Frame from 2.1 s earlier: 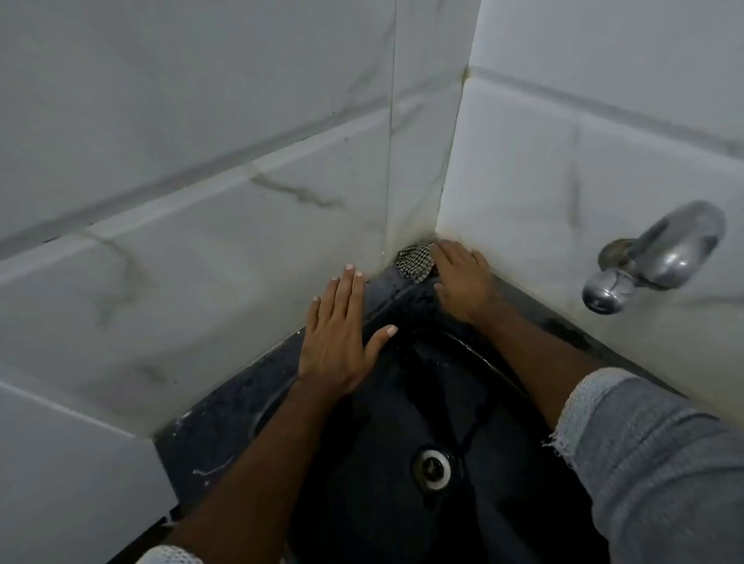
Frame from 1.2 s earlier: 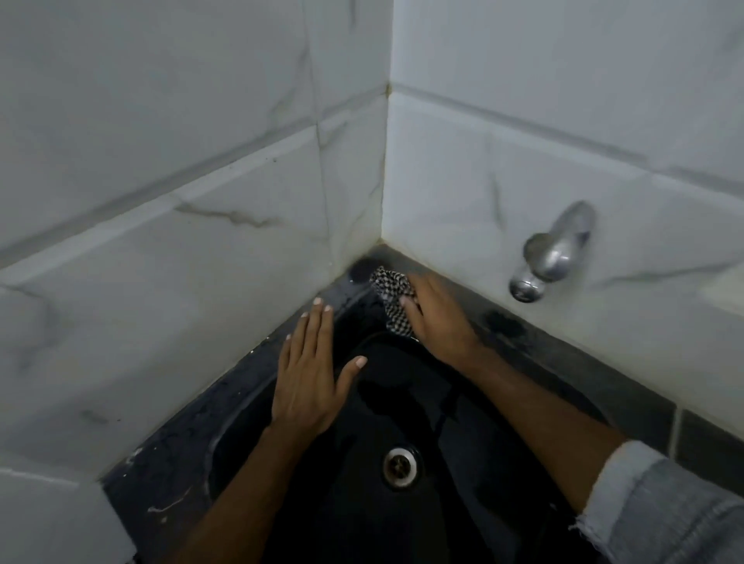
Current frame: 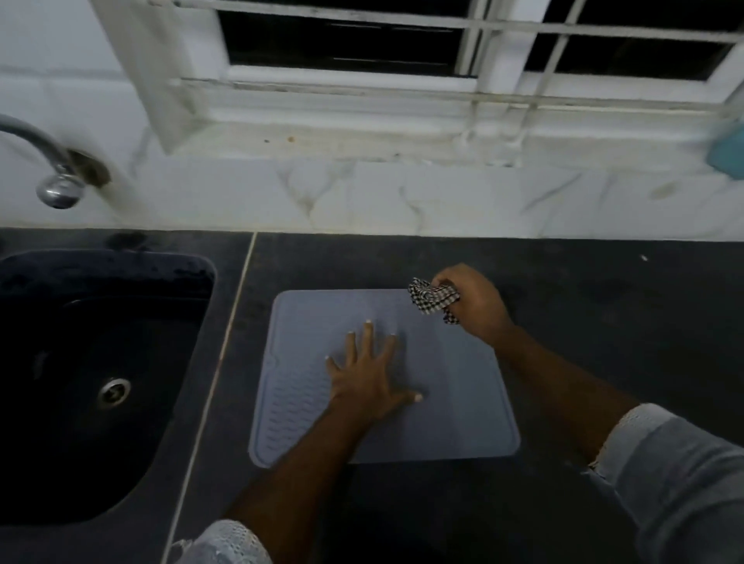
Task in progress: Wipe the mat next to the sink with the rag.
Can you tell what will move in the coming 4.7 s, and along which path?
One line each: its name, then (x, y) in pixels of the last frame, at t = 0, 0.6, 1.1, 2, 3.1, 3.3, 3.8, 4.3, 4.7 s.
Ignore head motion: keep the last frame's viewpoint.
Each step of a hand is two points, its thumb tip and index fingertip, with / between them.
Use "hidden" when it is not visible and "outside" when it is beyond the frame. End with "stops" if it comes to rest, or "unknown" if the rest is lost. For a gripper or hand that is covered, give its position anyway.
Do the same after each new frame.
black and white checkered rag: (434, 298) (471, 312) (427, 315) (457, 311) (438, 300) (407, 309) (395, 313) (385, 311) (425, 314)
left hand: (420, 396)/(391, 330) (413, 423)/(402, 349) (417, 414)/(408, 337) stops
right hand: (446, 299)/(436, 291) (486, 316)/(472, 300) (440, 323)/(422, 301) (466, 313)/(444, 299) (446, 307)/(426, 288) (414, 314)/(395, 298) (403, 318)/(382, 305) (392, 314)/(372, 304) (434, 322)/(411, 305)

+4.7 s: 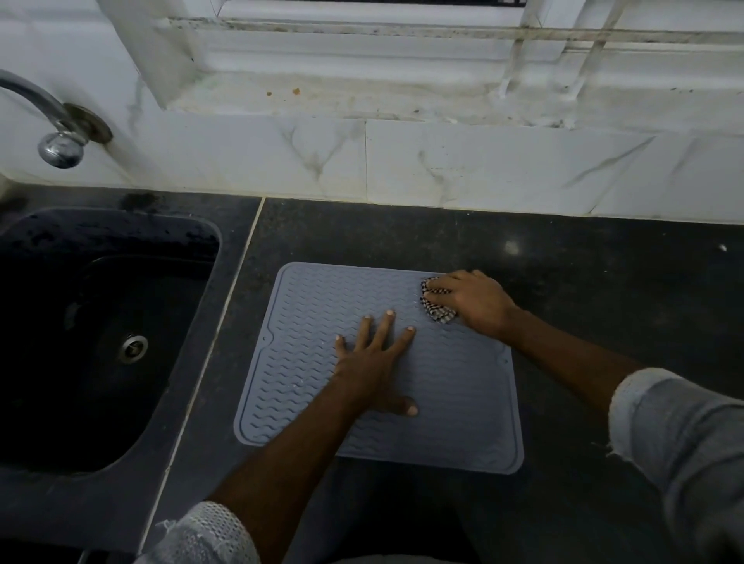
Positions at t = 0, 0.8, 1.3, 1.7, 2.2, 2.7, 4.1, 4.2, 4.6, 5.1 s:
black and white checkered rag: (437, 301) (418, 299) (404, 296) (367, 292) (357, 291) (394, 297) (352, 288) (360, 289) (344, 287) (315, 288)
left hand: (414, 409)/(411, 325) (370, 395)/(363, 313) (370, 395)/(363, 313) (371, 396)/(362, 314) (371, 395)/(361, 313) (371, 395)/(361, 313) (338, 402)/(336, 318) stops
right hand: (447, 311)/(422, 290) (421, 304)/(401, 288) (411, 307)/(388, 287) (376, 296)/(353, 279) (366, 295)/(345, 279) (406, 305)/(380, 283) (359, 289)/(339, 275) (366, 286)/(350, 276) (353, 293)/(332, 276) (324, 288)/(305, 273)

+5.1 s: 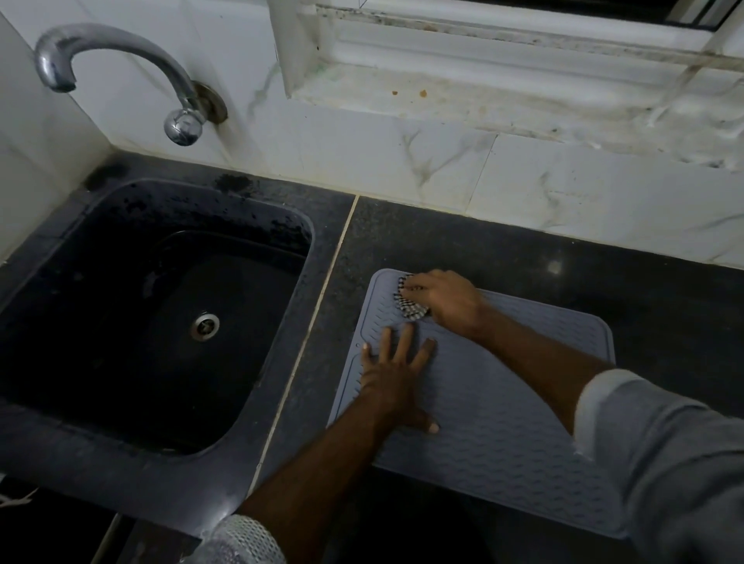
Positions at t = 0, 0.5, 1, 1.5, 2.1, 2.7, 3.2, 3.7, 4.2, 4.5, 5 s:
black and white checkered rag: (410, 300) (388, 293) (389, 288) (379, 290) (374, 307) (410, 316) (421, 318) (439, 329) (442, 332) (476, 337) (475, 337)
left hand: (430, 426)/(432, 335) (430, 425)/(432, 336) (430, 425)/(432, 335) (431, 425)/(432, 334) (434, 428)/(443, 348) stops
right hand: (421, 302)/(401, 283) (399, 294)/(379, 277) (397, 290)/(379, 274) (391, 291)/(369, 278) (383, 306)/(361, 293) (408, 308)/(401, 296) (419, 313)/(412, 301) (440, 322)/(427, 307) (446, 330)/(431, 313) (478, 331)/(463, 316) (474, 331)/(462, 320)

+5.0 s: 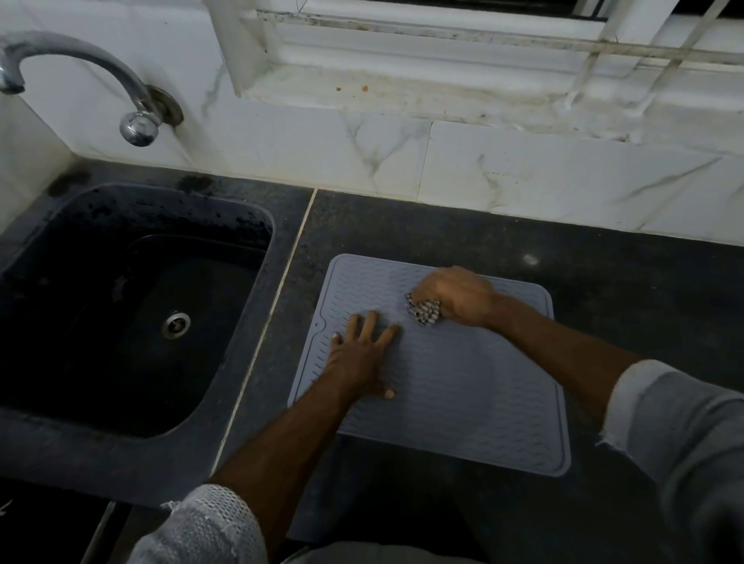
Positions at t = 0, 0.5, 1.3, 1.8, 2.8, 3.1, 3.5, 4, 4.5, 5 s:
black and white checkered rag: (424, 308) (426, 310) (423, 318) (431, 320) (439, 318) (437, 306) (471, 320) (457, 308) (485, 309) (503, 317)
left hand: (389, 393)/(396, 322) (389, 393)/(396, 321) (389, 393)/(395, 321) (388, 394)/(395, 321) (387, 392)/(393, 320) (387, 392)/(393, 319) (387, 393)/(394, 319) (443, 399)/(443, 323) stops
right hand: (421, 302)/(413, 294) (423, 306)/(413, 296) (422, 316)/(411, 309) (429, 318)/(416, 309) (438, 313)/(431, 300) (445, 309)/(428, 292) (484, 330)/(462, 311) (469, 316)/(451, 294) (489, 306)/(475, 292) (513, 320)/(496, 306)

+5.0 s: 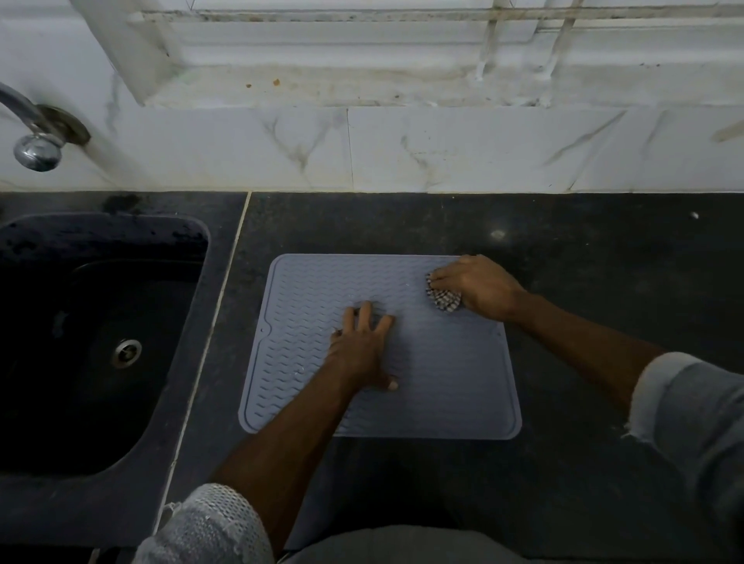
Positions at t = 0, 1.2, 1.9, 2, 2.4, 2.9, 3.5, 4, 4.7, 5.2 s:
black and white checkered rag: (444, 294) (431, 307) (455, 314) (474, 314) (459, 313) (440, 310) (431, 312) (407, 304) (450, 316) (452, 323)
right hand: (454, 295)/(436, 284) (441, 313)/(421, 300) (464, 323)/(443, 304) (484, 323)/(461, 307) (474, 330)/(449, 309) (452, 323)/(428, 304) (443, 324)/(420, 305) (418, 312)/(396, 298) (463, 330)/(440, 312) (469, 339)/(444, 322)

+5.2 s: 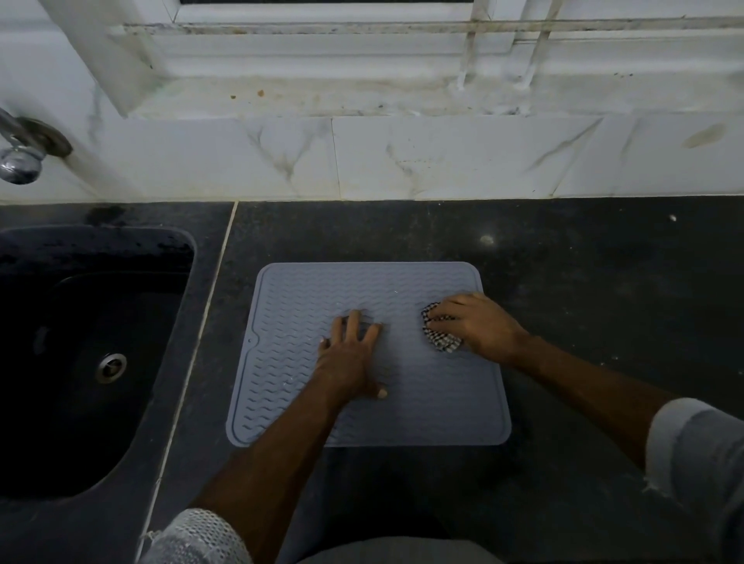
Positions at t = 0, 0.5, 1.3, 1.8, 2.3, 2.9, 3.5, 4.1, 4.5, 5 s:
black and white checkered rag: (441, 329) (428, 331) (394, 327) (404, 324) (410, 329) (384, 331) (371, 328) (367, 334) (407, 334) (342, 337)
left hand: (382, 393)/(378, 320) (383, 393)/(377, 320) (347, 395)/(347, 318) (345, 394)/(346, 318) (345, 395)/(345, 318) (346, 396)/(345, 318) (346, 397)/(345, 318) (345, 396)/(343, 318) (340, 390)/(323, 316) (320, 389)/(303, 319)
right hand: (458, 344)/(433, 328) (439, 343)/(418, 325) (402, 337)/(381, 318) (411, 329)/(390, 315) (416, 333)/(396, 321) (388, 338)/(369, 323) (379, 331)/(359, 316) (371, 337)/(353, 326) (419, 349)/(396, 330) (350, 338)/(327, 328)

